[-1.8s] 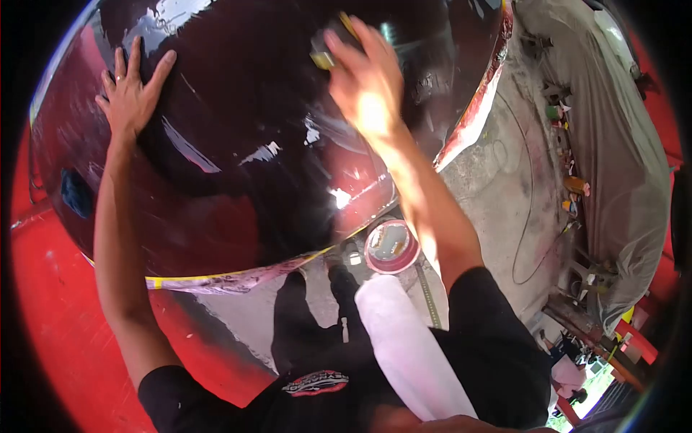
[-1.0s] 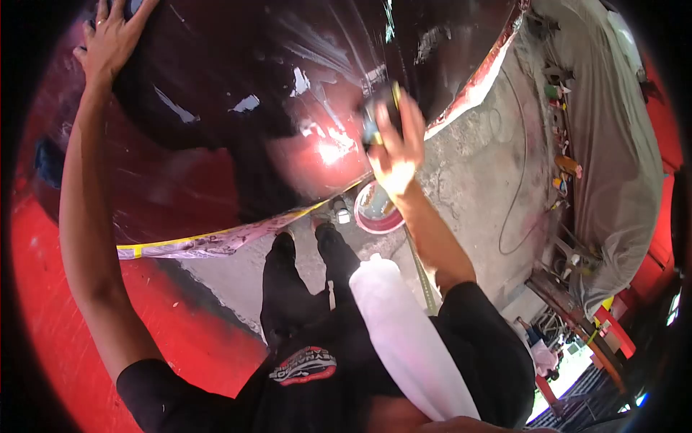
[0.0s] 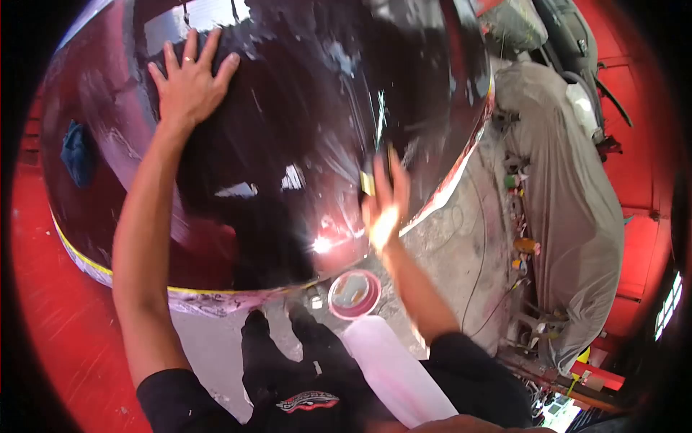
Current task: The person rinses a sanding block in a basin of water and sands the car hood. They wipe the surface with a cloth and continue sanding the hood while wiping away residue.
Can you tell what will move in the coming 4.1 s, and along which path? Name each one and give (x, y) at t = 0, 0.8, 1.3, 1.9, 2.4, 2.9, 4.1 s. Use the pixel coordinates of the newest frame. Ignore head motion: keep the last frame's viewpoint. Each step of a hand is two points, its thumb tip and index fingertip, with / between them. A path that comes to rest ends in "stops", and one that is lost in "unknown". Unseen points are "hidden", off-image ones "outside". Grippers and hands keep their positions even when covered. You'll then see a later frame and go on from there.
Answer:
black and yellow sanding block: (378, 171) (312, 57) (316, 116) (375, 202) (353, 144) (293, 97) (309, 259)
left hand: (231, 58)/(215, 25) (232, 58)/(208, 33) (248, 63)/(208, 29) (246, 61)/(209, 27) unknown
right hand: (373, 184)/(376, 163) (320, 92)/(323, 69) (325, 146)/(320, 119) (362, 218)/(376, 189) (343, 162)/(354, 126) (289, 113)/(288, 88) (302, 262)/(295, 243)

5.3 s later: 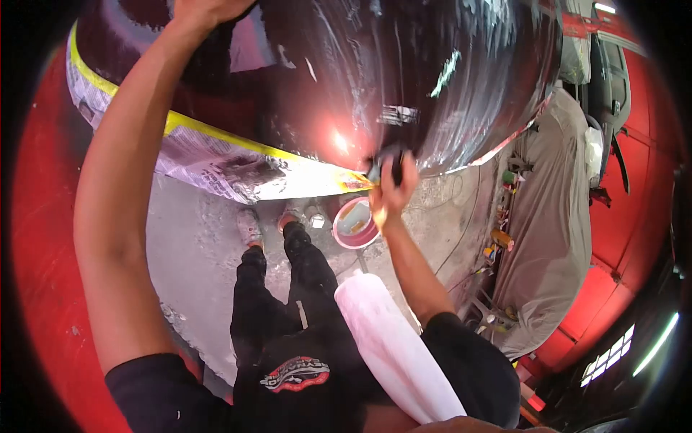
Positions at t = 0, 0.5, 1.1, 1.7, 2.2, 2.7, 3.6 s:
black and yellow sanding block: (389, 167) (341, 114) (341, 89) (392, 151) (433, 169) (398, 175) (418, 174)
right hand: (378, 169)/(388, 148) (339, 133)/(343, 104) (333, 106)/(339, 78) (379, 167)/(396, 152) (429, 170)/(451, 167) (407, 176)/(422, 175) (423, 175)/(444, 173)

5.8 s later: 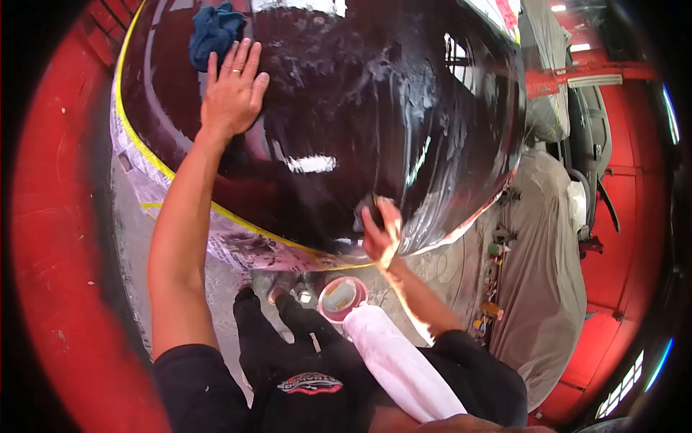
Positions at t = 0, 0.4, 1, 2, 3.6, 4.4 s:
black and yellow sanding block: (370, 212) (350, 213) (271, 73) (294, 10) (419, 164) (456, 73)
left hand: (262, 72)/(257, 40) (260, 71)/(252, 41) (235, 70)/(234, 41) (268, 75)/(267, 44) (275, 78)/(273, 40) (271, 76)/(272, 41)
right hand: (367, 211)/(362, 197) (342, 201)/(345, 182) (281, 91)/(270, 67) (306, 34)/(299, 12) (424, 156)/(422, 137) (455, 90)/(464, 75)

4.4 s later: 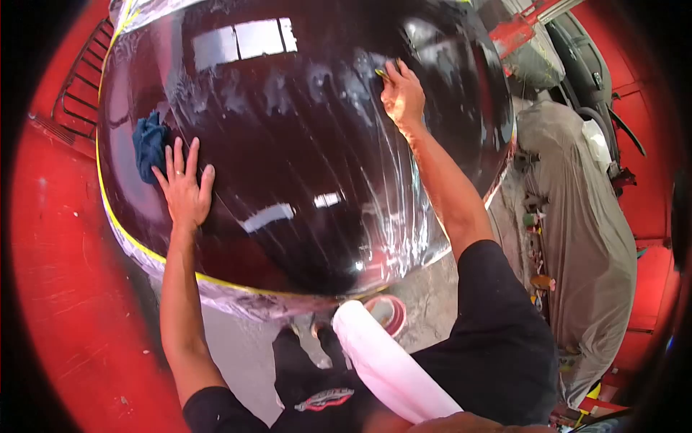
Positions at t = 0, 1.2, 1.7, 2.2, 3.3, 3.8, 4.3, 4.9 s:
black and yellow sanding block: (386, 73) (415, 209) (412, 219) (403, 215) (412, 334) (336, 425) outside (347, 408)
left hand: (209, 165)/(195, 136) (205, 165)/(198, 137) (212, 166)/(199, 137) (208, 163)/(195, 135) (356, 246)/(358, 199) (311, 55)/(293, 20) (321, 21)/(317, 4) (346, 290)/(370, 273)
right hand: (394, 92)/(394, 71) (416, 213)/(414, 182) (405, 228)/(407, 195) (405, 215)/(405, 192) (407, 332)/(409, 327) (333, 411)/(334, 409) (322, 410)/(322, 408) (353, 405)/(348, 402)

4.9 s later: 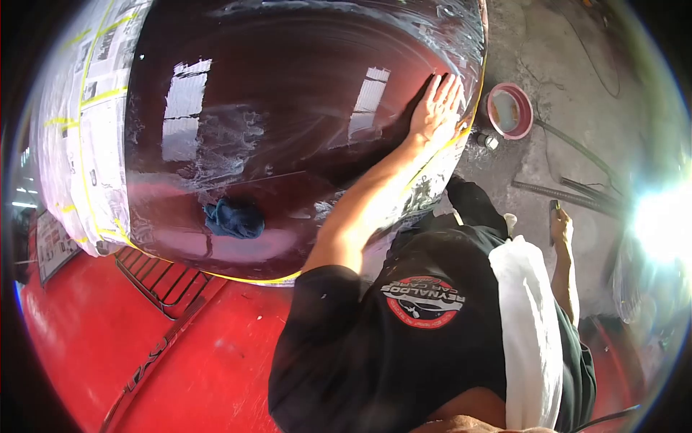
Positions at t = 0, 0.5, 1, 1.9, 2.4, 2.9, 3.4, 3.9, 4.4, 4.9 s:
black and yellow sanding block: (555, 214) (542, 209) (546, 217) (505, 109) (514, 112) outside (479, 20) outside (482, 29) (478, 9)
blue cloth: (234, 218) (234, 218) (242, 168) outside outside outside outside outside stops
left hand: (458, 115)/(457, 83) (185, 154)/(166, 155) (248, 148)/(214, 162) outside outside outside outside outside stops
right hand: (556, 207)/(552, 208) (541, 204)/(540, 206) (547, 214)/(546, 215) (504, 106)/(506, 111) (510, 107)/(509, 110) outside (478, 29)/(481, 15) (470, 4)/outside (476, 27)/(479, 19) (474, 16)/(476, 7)

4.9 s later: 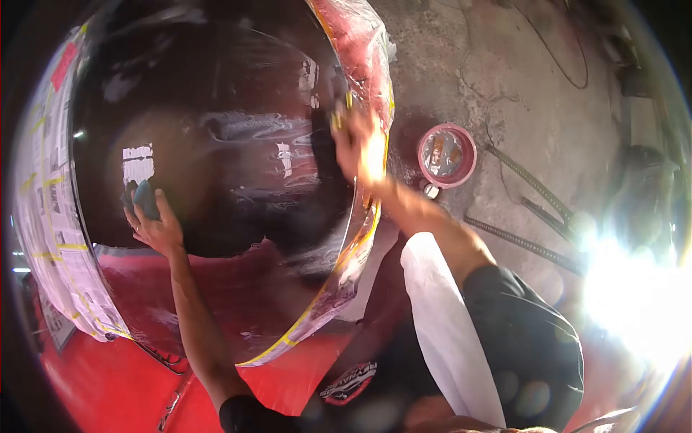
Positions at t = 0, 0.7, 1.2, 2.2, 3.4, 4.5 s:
black and yellow sanding block: (342, 113) (333, 177) (279, 115) (200, 95) (222, 35) (90, 36)
blue cloth: (142, 199) (142, 202) (143, 202) (138, 179) (136, 151) (74, 195)
left hand: (159, 190)/(134, 188) (159, 187)/(130, 188) (158, 187)/(128, 188) (154, 151)/(125, 171) (138, 118)/(126, 164) (69, 183)/(73, 209)
right hand: (336, 126)/(337, 113) (333, 148)/(324, 130) (290, 134)/(274, 118) (211, 109)/(192, 95) (244, 27)/(220, 35) (101, 26)/(87, 37)

